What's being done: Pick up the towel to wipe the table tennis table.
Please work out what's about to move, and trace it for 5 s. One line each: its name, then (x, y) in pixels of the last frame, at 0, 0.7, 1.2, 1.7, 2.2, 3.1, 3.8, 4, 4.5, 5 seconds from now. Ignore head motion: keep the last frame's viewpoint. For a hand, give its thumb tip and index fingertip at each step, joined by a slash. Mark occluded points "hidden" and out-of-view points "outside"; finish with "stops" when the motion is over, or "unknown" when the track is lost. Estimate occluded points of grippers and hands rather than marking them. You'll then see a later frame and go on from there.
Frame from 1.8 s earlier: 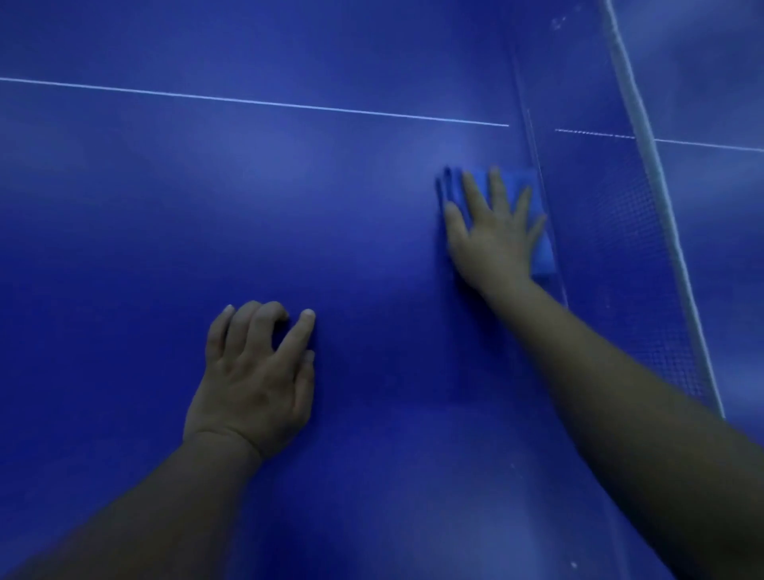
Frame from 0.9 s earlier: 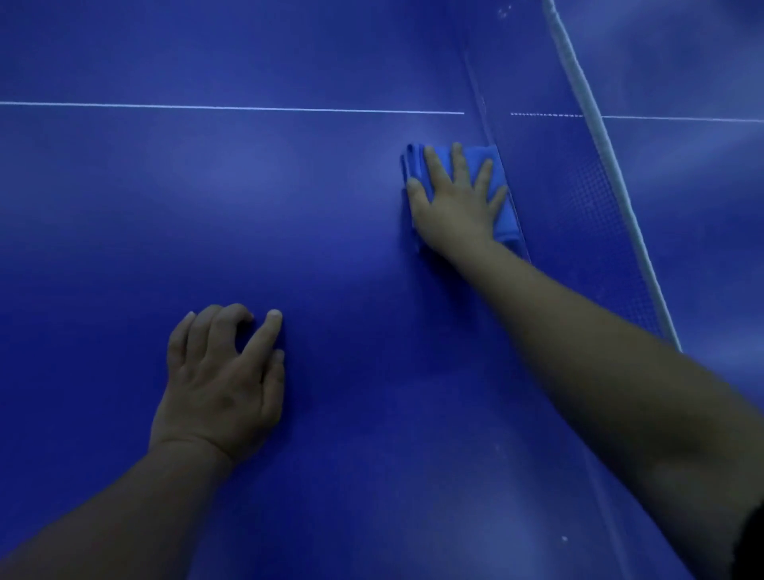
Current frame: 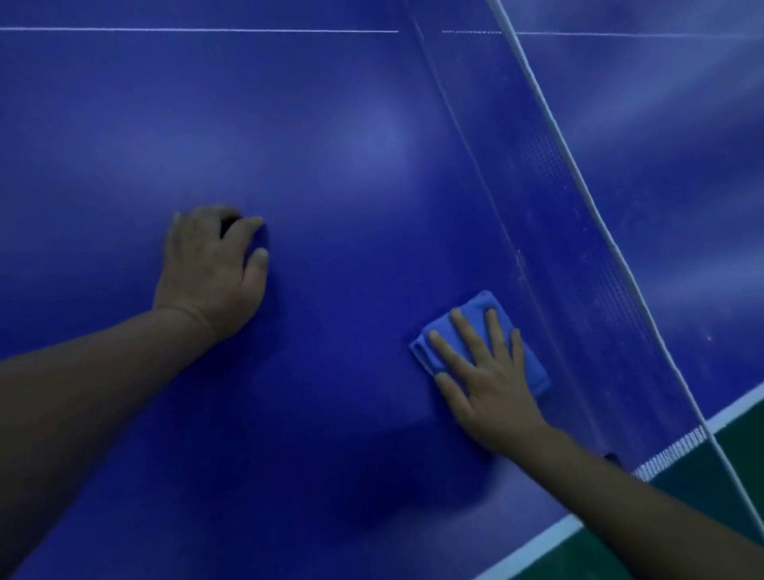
blue folded towel: (480, 355) (517, 439) (523, 505) (515, 482) (430, 201) (553, 478) (611, 518) (598, 521) (596, 475) (601, 519)
left hand: (260, 251)/(248, 224) (272, 355)/(270, 311) (273, 356)/(271, 312) (342, 377)/(333, 331) stops
right hand: (437, 372)/(432, 329) (482, 402)/(510, 373) (489, 469)/(515, 434) (473, 452)/(495, 413) (401, 181)/(417, 159) (533, 441)/(558, 424) (606, 514)/(617, 499) (587, 517)/(588, 503) (584, 458)/(590, 452) (592, 509)/(597, 490)

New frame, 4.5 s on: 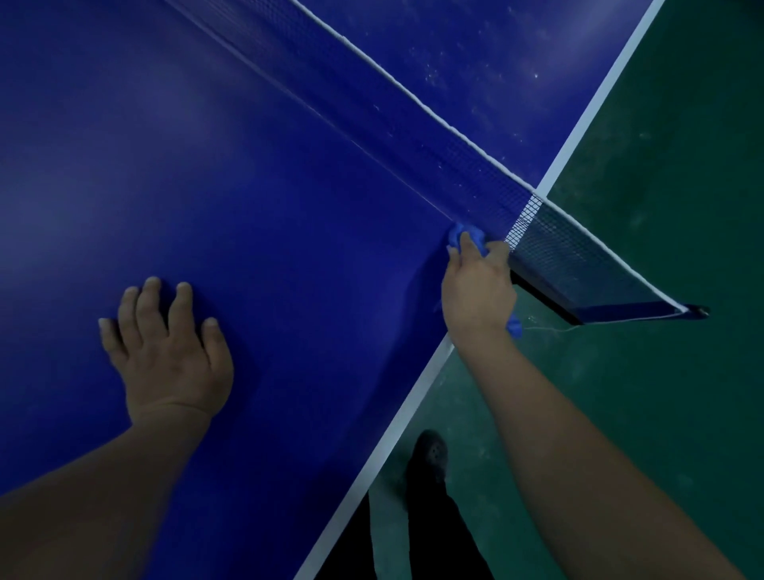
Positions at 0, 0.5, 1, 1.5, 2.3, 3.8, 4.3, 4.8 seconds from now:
blue folded towel: (475, 257) (495, 287) (517, 317) (678, 387) (746, 165) (465, 162) (446, 172) (461, 168)
left hand: (205, 320)/(175, 289) (204, 320)/(176, 291) (230, 331)/(193, 298) (482, 407)/(476, 377) (721, 236)/(679, 214) (564, 233)/(529, 261) (568, 237)/(533, 273) (577, 230)/(535, 272)
right hand: (458, 251)/(467, 242) (483, 284)/(487, 268) (492, 324)/(501, 298) (680, 393)/(662, 360) (745, 170)/(733, 138) (489, 185)/(454, 203) (463, 199)/(430, 217) (479, 204)/(438, 218)

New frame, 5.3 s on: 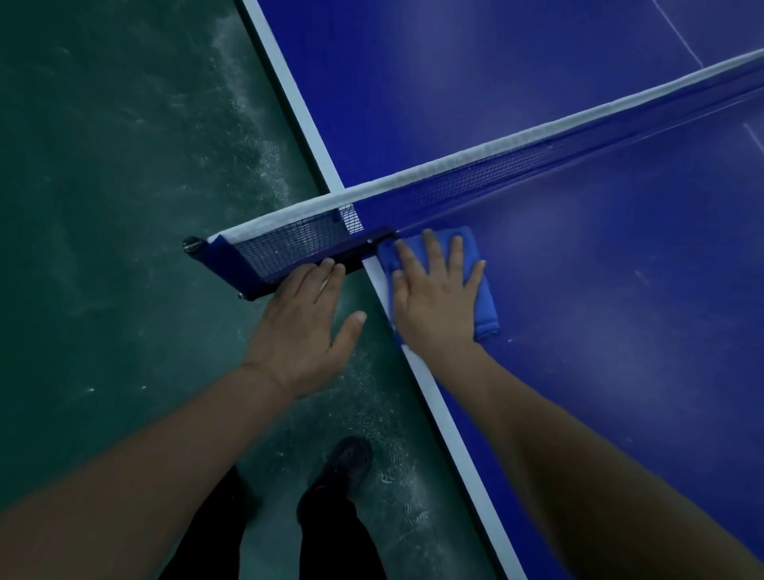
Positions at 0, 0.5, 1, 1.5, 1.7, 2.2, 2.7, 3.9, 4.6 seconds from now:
blue folded towel: (438, 282) (412, 293) (486, 274) (533, 315) (557, 298) (625, 353) (673, 409) (509, 451) outside
left hand: (359, 310)/(333, 265) (374, 321)/(336, 265) (377, 325)/(338, 266) (360, 322)/(335, 274) (345, 303)/(334, 264) (449, 314)/(443, 278) (453, 327)/(457, 282) (455, 329)/(461, 281) (456, 330)/(464, 284)
right hand: (402, 272)/(406, 240) (364, 292)/(370, 251) (458, 263)/(456, 230) (501, 305)/(495, 271) (527, 275)/(543, 245) (598, 321)/(621, 297) (651, 368)/(680, 353) (482, 419)/(509, 395) (657, 553)/(697, 561)

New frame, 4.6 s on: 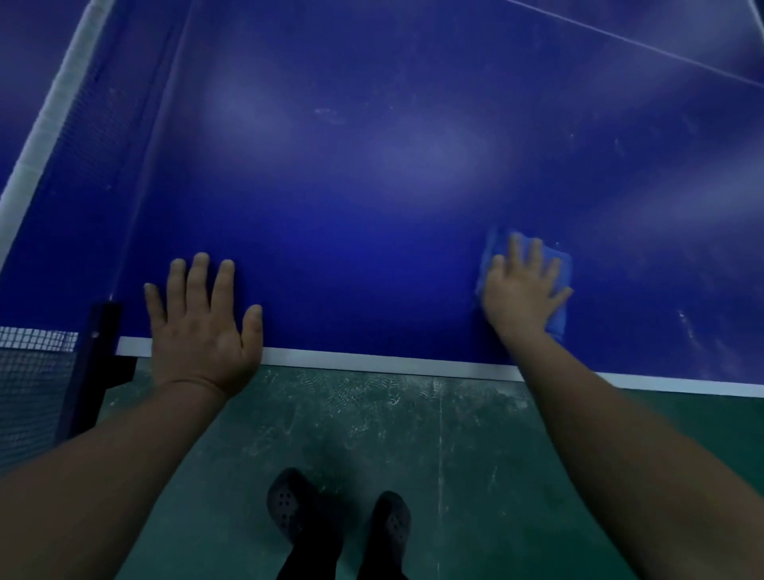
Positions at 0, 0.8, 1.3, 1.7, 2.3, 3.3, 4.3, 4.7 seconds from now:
blue folded towel: (525, 285) (394, 281) (401, 289) (328, 217) (291, 163) (261, 112) (221, 113) (234, 67)
left hand: (251, 302)/(219, 264) (251, 303)/(220, 267) (252, 305)/(222, 268) (251, 307)/(222, 270) (245, 299)/(218, 270) (237, 289)/(202, 264) (244, 277)/(210, 270) (234, 104)/(203, 85)
right hand: (501, 259)/(518, 236) (365, 303)/(347, 272) (370, 311)/(354, 278) (291, 230)/(284, 200) (269, 181)/(244, 164) (235, 128)/(206, 111) (205, 141)/(172, 130) (216, 107)/(186, 98)

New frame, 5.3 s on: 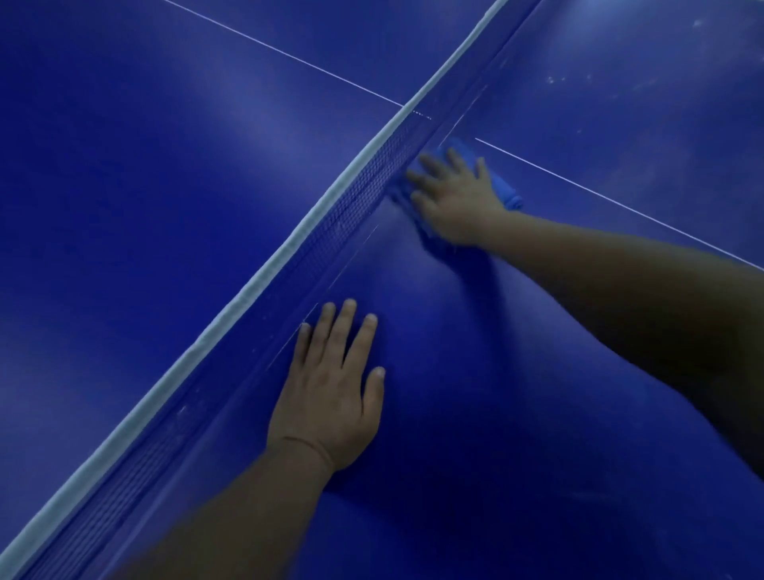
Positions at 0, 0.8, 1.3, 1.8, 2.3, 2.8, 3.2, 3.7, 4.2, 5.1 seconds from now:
blue folded towel: (455, 191) (498, 168) (558, 196) (559, 214) (539, 222) (545, 244) (625, 282) (672, 289) (702, 280) (763, 312)
left hand: (375, 365)/(364, 312) (373, 369)/(366, 329) (375, 368)/(366, 328) (379, 367)/(368, 322) stops
right hand: (417, 194)/(408, 169) (463, 153)/(469, 136) (529, 173)/(543, 153) (527, 193)/(536, 170) (505, 214)/(508, 188) (509, 236)/(513, 207) (585, 260)/(600, 231) (631, 270)/(641, 241) (670, 250)/(690, 228) (715, 286)/(724, 256)

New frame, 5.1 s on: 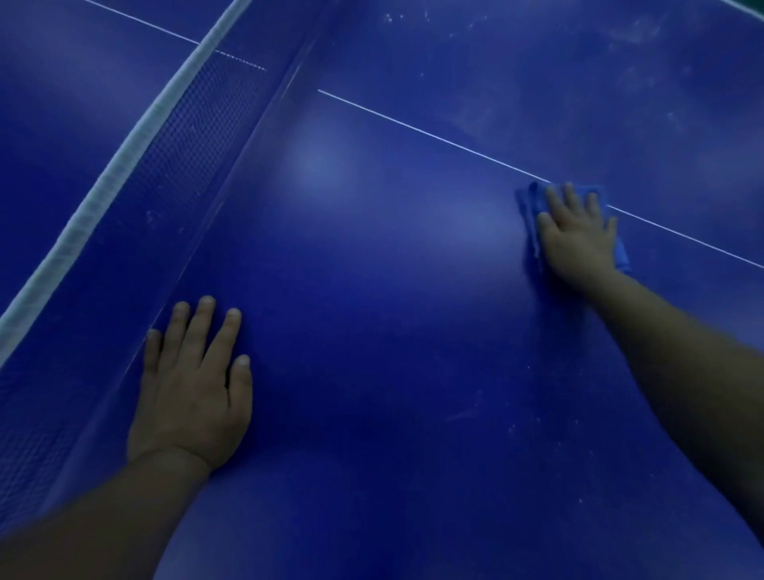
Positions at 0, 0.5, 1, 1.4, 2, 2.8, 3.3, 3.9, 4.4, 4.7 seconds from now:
blue folded towel: (575, 230) (536, 275) (527, 287) (510, 349) (518, 504) (583, 490) outside outside outside outside
left hand: (240, 357)/(226, 311) (241, 354)/(226, 308) (240, 353)/(226, 308) (241, 354)/(224, 310) (248, 354)/(226, 306) outside outside outside outside outside
right hand: (541, 213)/(547, 185) (503, 271)/(498, 238) (495, 290)/(481, 255) (479, 379)/(457, 343) (496, 551)/(458, 512) (536, 478)/(540, 426) (533, 561)/(549, 505) outside outside outside

